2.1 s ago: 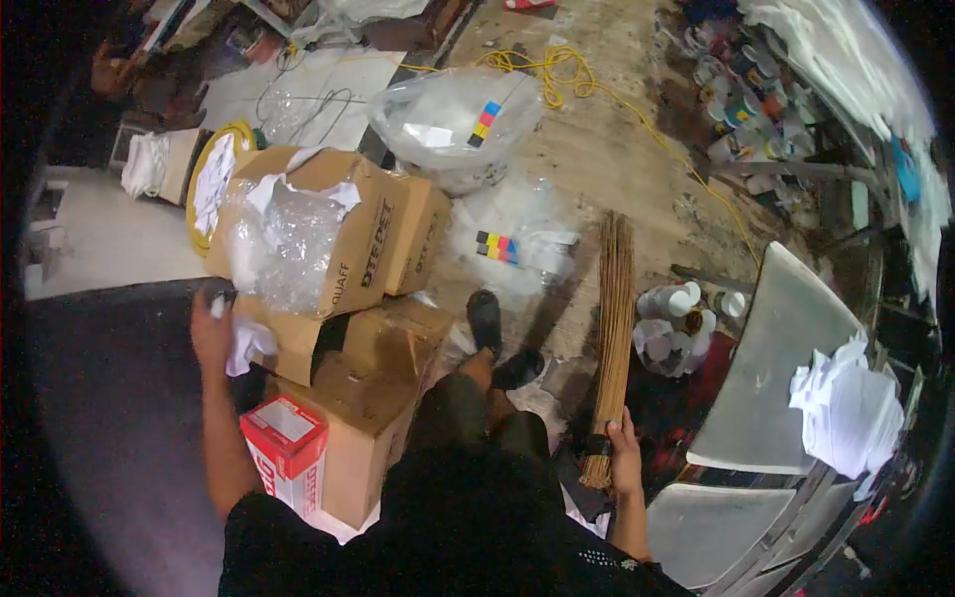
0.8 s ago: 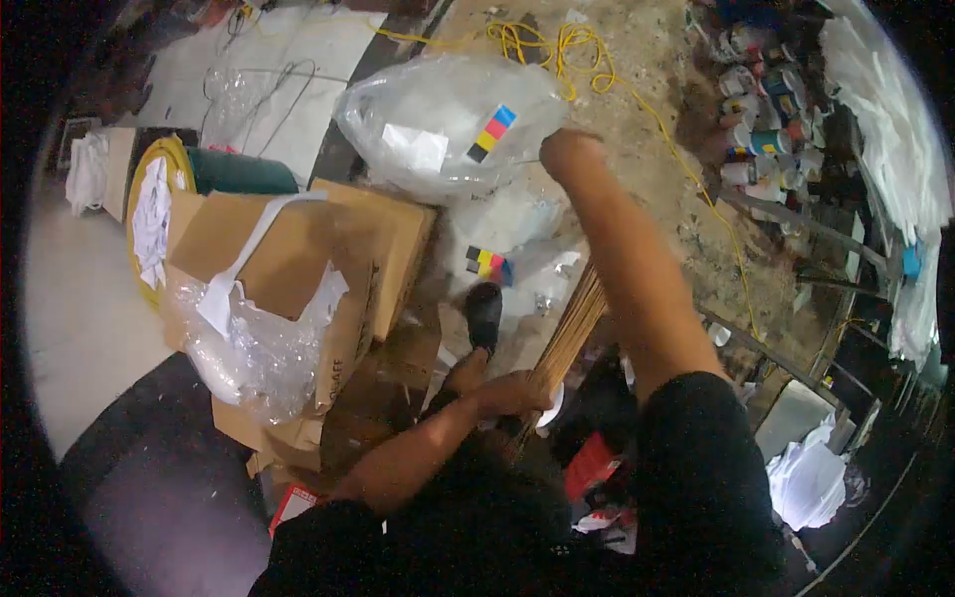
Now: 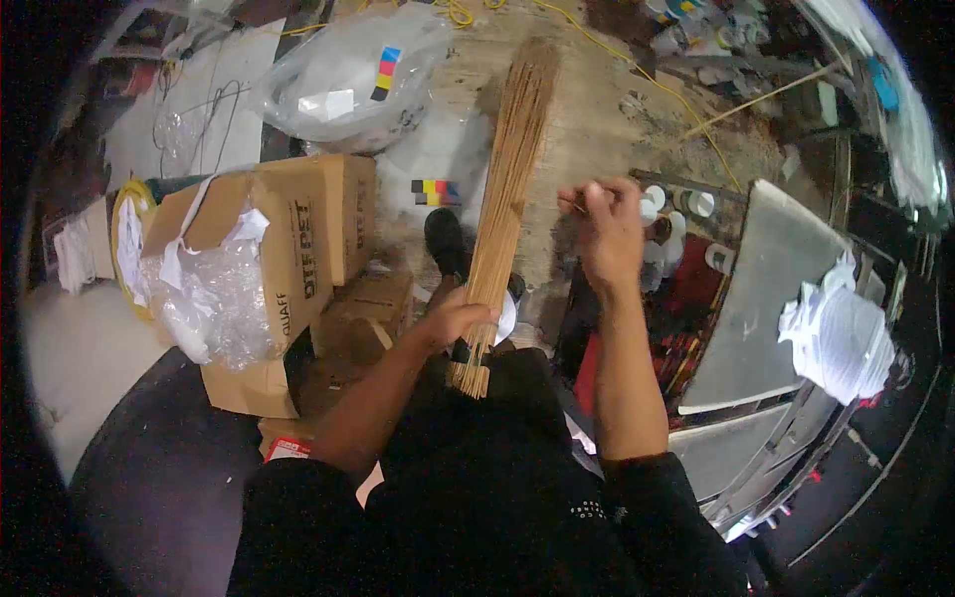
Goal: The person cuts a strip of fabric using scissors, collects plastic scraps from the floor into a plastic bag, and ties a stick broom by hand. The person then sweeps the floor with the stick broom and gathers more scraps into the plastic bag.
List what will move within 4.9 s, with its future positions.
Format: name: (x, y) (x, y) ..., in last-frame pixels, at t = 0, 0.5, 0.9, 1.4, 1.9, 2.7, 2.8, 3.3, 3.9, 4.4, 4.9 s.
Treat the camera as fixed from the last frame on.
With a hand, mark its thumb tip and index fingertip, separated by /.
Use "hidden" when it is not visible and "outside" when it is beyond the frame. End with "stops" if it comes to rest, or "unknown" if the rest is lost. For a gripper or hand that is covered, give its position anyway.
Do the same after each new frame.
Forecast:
stick broom: (503, 209) (561, 240) (573, 262) (560, 267) (546, 258) (549, 242) (551, 238) (548, 230) (585, 285) (560, 295) (486, 253)
white fabric scrap: (504, 316) (557, 348) (578, 351) (570, 361) (558, 346) (555, 339) (556, 340) (525, 373) (490, 450) (445, 456) (381, 454)
single thin broom stick: (724, 116) (588, 214) (576, 274) (597, 220) (606, 212) (570, 234) (560, 247) (579, 260) (579, 268) (579, 277) (668, 209)
left hand: (495, 311)/(501, 296) (545, 353)/(541, 327) (572, 349)/(570, 319) (564, 362)/(560, 329) (553, 332)/(552, 315) (553, 333)/(550, 307) (555, 330)/(551, 305) (520, 367)/(514, 347) (492, 447)/(487, 406) (449, 459)/(436, 402) (382, 466)/(388, 389)
right hand: (593, 183)/(595, 181) (588, 220)/(595, 219) (576, 281)/(579, 281) (591, 229)/(599, 228) (589, 227)/(600, 228) (572, 229)/(586, 227) (561, 243)/(572, 242) (578, 264)/(586, 266) (526, 319)/(535, 317) (549, 283)/(555, 288) (485, 269)/(487, 261)

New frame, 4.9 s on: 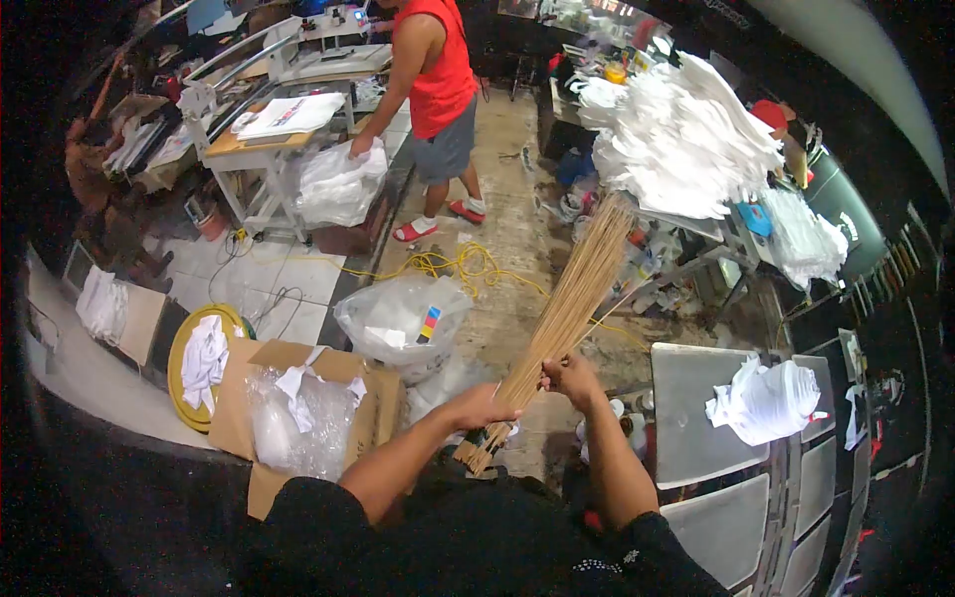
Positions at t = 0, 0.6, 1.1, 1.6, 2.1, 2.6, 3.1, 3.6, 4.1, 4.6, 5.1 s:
stick broom: (555, 331) (569, 316) (568, 315) (561, 312) (615, 319) (732, 355) (755, 358) (751, 350) (727, 320) (727, 271) (743, 248)
white fabric scrap: (510, 428) hidden hidden hidden (583, 404) (642, 402) (692, 401) (696, 396) (653, 386) (592, 363) (614, 335)
left hand: (521, 413)/(516, 400) (537, 391)/(534, 377) (528, 389)/(524, 379) (540, 384)/(534, 376) (576, 398)/(576, 379) (660, 420)/(660, 399) (711, 418)/(706, 404) (714, 403)/(708, 394) (681, 369)/(681, 360) (607, 305)/(621, 326) (608, 273)/(630, 290)
right hand: (547, 356)/(545, 359) (565, 337)/(561, 340) (551, 347)/(552, 354) (551, 352)/(557, 351) (602, 336)/(606, 324) (738, 349)/(752, 334) (773, 334)/(773, 327) (771, 318)/(767, 314) (743, 285)/(745, 286) (744, 241)/(748, 243) (782, 259)/(774, 242)

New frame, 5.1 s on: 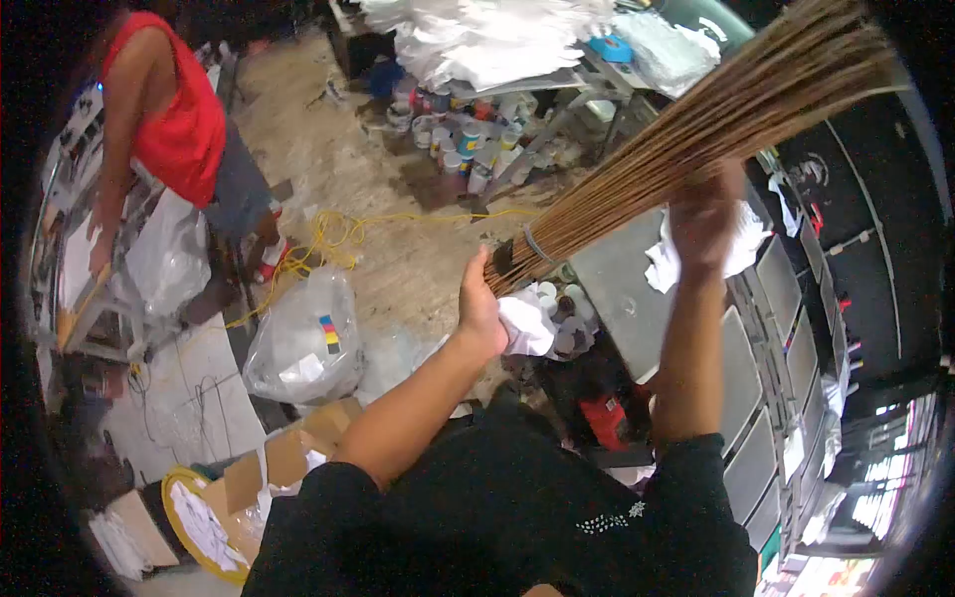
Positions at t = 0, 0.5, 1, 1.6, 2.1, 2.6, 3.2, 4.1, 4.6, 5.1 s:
stick broom: (671, 149) (551, 133) (486, 238) (487, 214) (493, 244) (495, 249) (465, 238) (499, 193) (591, 226) (606, 322)
white fabric scrap: (525, 322) (410, 367) (408, 415) (398, 403) (406, 386) (404, 374) (407, 415) (382, 374) (484, 399) (610, 418)
left hand: (477, 244)/(518, 248) (383, 348)/(394, 358) (394, 408)/(397, 415) (389, 390)/(389, 393) (400, 374)/(398, 379) (400, 365)/(397, 368) (399, 402)/(399, 407) (379, 352)/(373, 347) (532, 415)/(500, 387) (617, 395)/(592, 382)
right hand: (740, 162)/(715, 129) (594, 92)/(583, 82) (478, 252)/(486, 243) (490, 229)/(493, 223) (493, 269)/(498, 260) (493, 285)/(497, 271) (462, 245)/(472, 233) (511, 166)/(510, 165) (636, 238)/(614, 224) (625, 429)/(616, 399)

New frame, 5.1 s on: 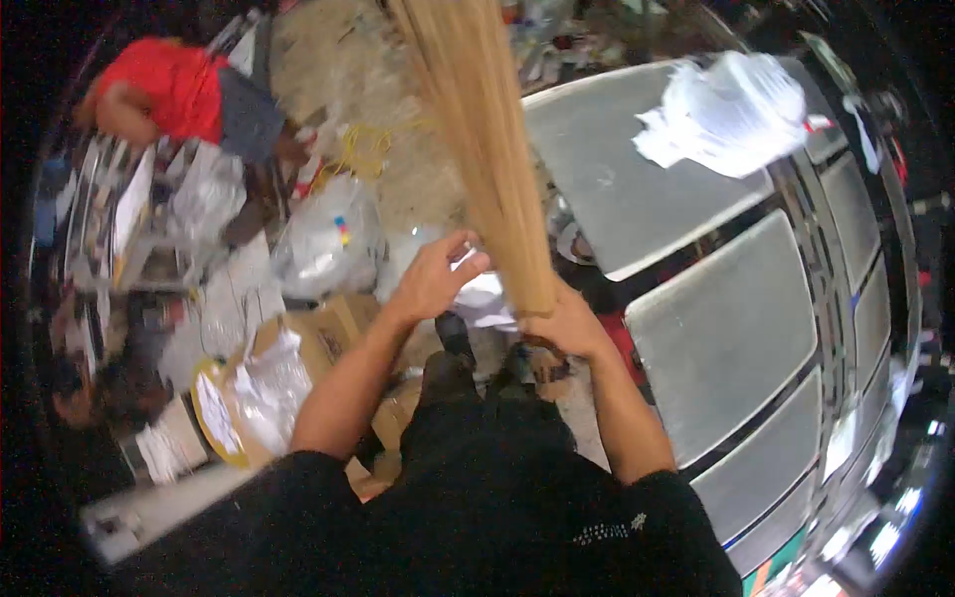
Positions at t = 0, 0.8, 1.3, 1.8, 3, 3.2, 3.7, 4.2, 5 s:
stick broom: (489, 164) (499, 259) (645, 135) hidden hidden hidden hidden hidden (636, 62)
white fabric scrap: (483, 296) (366, 368) (351, 301) (394, 293) hidden hidden hidden hidden (313, 277)
translucent plastic film scraps: (406, 261) (406, 261) (406, 261) (406, 261) (398, 228) (347, 185) (309, 205) (330, 229) hidden
left hand: (480, 258)/(469, 244) (356, 368)/(356, 362) (343, 296)/(345, 298) (385, 287)/(379, 280) (408, 252)/(408, 245) (358, 214)/(356, 198) (314, 232)/(307, 223) (281, 233)/(278, 229) (284, 274)/(288, 284)
right hand: (519, 322)/(523, 279) (493, 310)/(510, 282) (631, 228)/(645, 200) (472, 259)/(493, 264) (411, 256)/(414, 262) (379, 220)/(382, 220) (316, 233)/(318, 235) (331, 260)/(339, 250) (331, 213)/(340, 199)

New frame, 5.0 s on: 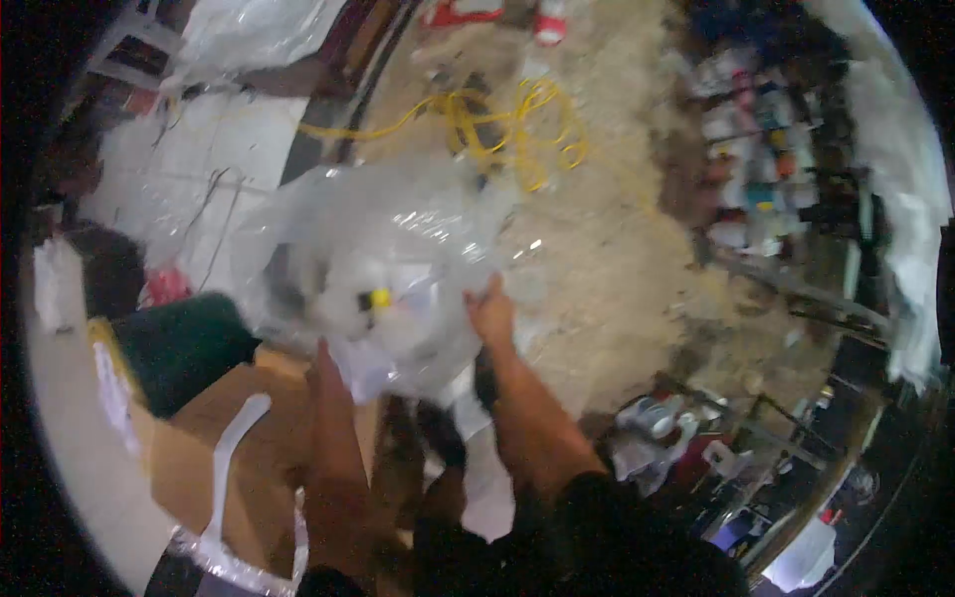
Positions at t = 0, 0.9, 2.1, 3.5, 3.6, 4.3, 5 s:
stick broom: (828, 470) (828, 470) (780, 508) (830, 482) stops
white fabric scrap: (358, 366) (278, 463) outside (691, 561) (699, 548) (667, 441) hidden
large clear plastic bag: (380, 269) (343, 298) (354, 273) stops
left hand: (305, 324)/(299, 326) (241, 455)/(226, 444) outside/(366, 592) outside outside (378, 593)/(390, 570) unknown
right hand: (463, 293)/(493, 268) (451, 505)/(459, 485) (743, 587)/(749, 577) (682, 574)/(678, 552) (697, 552)/(699, 535) (643, 427)/(643, 378) unknown

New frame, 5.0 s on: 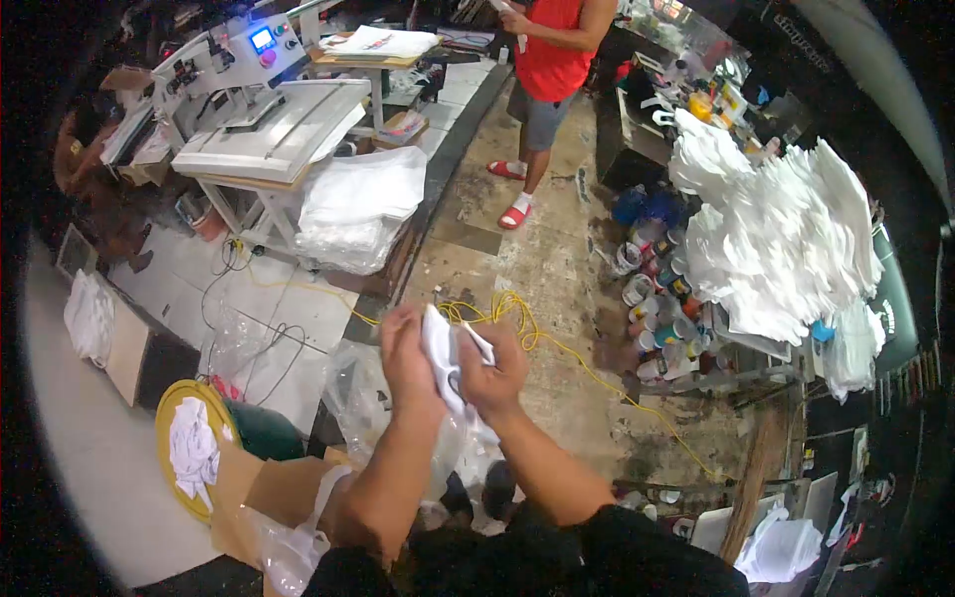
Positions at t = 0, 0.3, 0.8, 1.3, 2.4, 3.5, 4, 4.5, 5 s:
stick broom: (761, 470) (761, 470) (761, 470) (761, 470) (761, 470) (687, 541) (537, 463) (545, 478) (559, 374)
white fabric scrap: (451, 355) (459, 440) (429, 446) (613, 423) (598, 511) outside (422, 591) (405, 532) (395, 523)
large clear plastic bag: (373, 403) (404, 415) (397, 425) (524, 405) (581, 442) stops
left hand: (411, 316)/(410, 309) (339, 402)/(320, 418) (359, 430)/(349, 432) (472, 403)/(470, 404) (527, 513)/(527, 512) outside (426, 591)/(412, 582) (413, 531)/(402, 523) (400, 517)/(381, 521)
right hand: (464, 343)/(471, 340) (441, 403)/(470, 395) (425, 422)/(430, 416) (615, 398)/(614, 390) (617, 495)/(624, 491) outside (566, 535)/(573, 518) (597, 497)/(599, 480) (629, 388)/(613, 369)

